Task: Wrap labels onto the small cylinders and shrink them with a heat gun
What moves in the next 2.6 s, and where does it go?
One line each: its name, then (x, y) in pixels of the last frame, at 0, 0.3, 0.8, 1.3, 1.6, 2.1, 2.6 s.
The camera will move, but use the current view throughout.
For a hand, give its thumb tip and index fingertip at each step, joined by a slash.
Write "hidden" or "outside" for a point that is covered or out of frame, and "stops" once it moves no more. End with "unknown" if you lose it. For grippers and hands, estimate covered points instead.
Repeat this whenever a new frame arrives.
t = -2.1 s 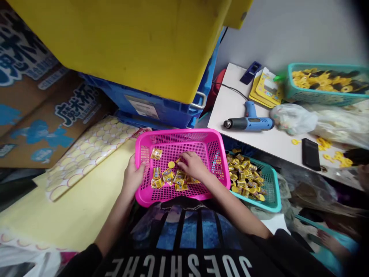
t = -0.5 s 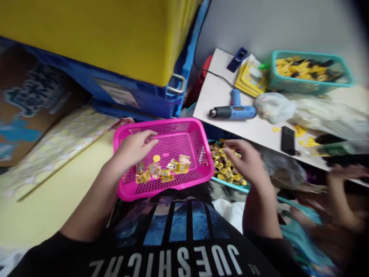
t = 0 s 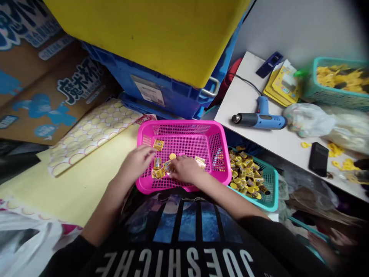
small cylinder with yellow label: (169, 167) (179, 171) hidden hidden hidden hidden hidden
small cylinder with yellow label: hidden hidden (165, 158) (186, 156) (195, 143) hidden hidden
left hand: (154, 156)/(157, 155) (165, 169)/(170, 168) (163, 157)/(165, 154) (185, 159)/(189, 150) (200, 149)/(201, 142) (185, 130)/(180, 117) (131, 166)/(128, 156)
right hand: (169, 176)/(172, 167) (181, 176)/(181, 171) (263, 173)/(267, 169) (290, 186)/(287, 184) (280, 182)/(277, 182) (268, 170)/(258, 165) (174, 167)/(166, 160)

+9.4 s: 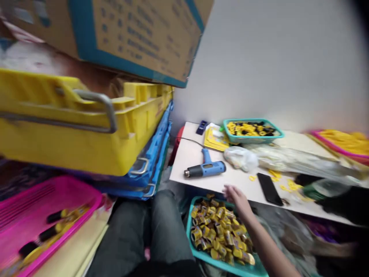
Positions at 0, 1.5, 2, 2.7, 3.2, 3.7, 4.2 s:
teal basket of yellow rings and black cylinders: (252, 131) (245, 216) (150, 261) (138, 250) stops
right hand: (229, 187)/(224, 188) (312, 221)/(293, 211) (186, 215)/(181, 203) outside/(140, 242) (139, 241)/(148, 223) (164, 205)/(169, 205) (164, 209)/(170, 208)

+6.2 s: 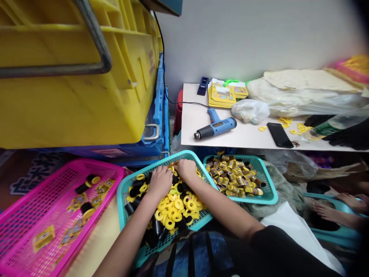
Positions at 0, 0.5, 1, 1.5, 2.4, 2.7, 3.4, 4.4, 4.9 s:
small bunch of yellow labels: hidden hidden hidden (169, 168) (167, 165) (167, 165) (111, 179) hidden hidden
yellow printed label sleeves: hidden hidden hidden hidden hidden hidden hidden (182, 177) (170, 173)
left hand: (171, 174)/(171, 174) (166, 168)/(164, 170) (168, 168)/(165, 170) (168, 168)/(168, 168) (168, 165)/(169, 154) (166, 162)/(167, 154) (124, 175)/(117, 168) (167, 190)/(173, 189) (170, 177)/(167, 165)

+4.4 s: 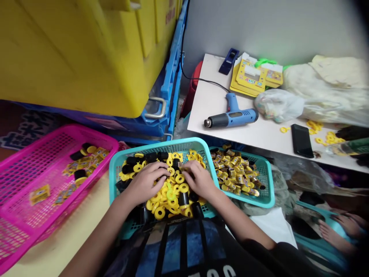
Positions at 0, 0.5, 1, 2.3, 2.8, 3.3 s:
yellow printed label sleeves: (182, 165) (170, 160) (65, 173) hidden hidden hidden
left hand: (164, 176)/(170, 176) (170, 166)/(169, 151) (101, 165)/(97, 154) (160, 200)/(159, 192) (156, 194)/(154, 197) (125, 174)/(125, 169)
right hand: (183, 174)/(181, 168) (177, 161)/(175, 161) (158, 171)/(155, 163) (159, 183)/(160, 176) (170, 197)/(169, 196) (155, 180)/(157, 168)

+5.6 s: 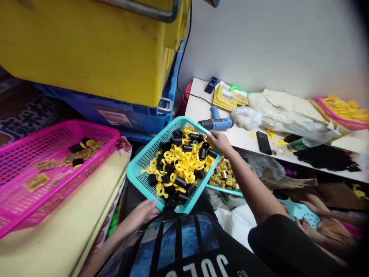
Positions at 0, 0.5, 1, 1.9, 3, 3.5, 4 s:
teal basket of yellow rings and black cylinders: (176, 165) (178, 176) (181, 175) (166, 178) (169, 174) stops
handful of yellow labels: hidden hidden hidden hidden (148, 142) (113, 140) (56, 137)
left hand: (157, 198)/(166, 201) (158, 210)/(161, 214) (162, 162)/(160, 158) (141, 157)/(147, 150) (148, 141)/(148, 130) (148, 143)/(150, 144) (71, 138)/(36, 130)
right hand: (208, 134)/(206, 133) (198, 135)/(197, 132) (177, 154)/(179, 140) (144, 159)/(150, 151) (143, 155)/(151, 149) (142, 157)/(151, 149) (145, 165)/(151, 154)

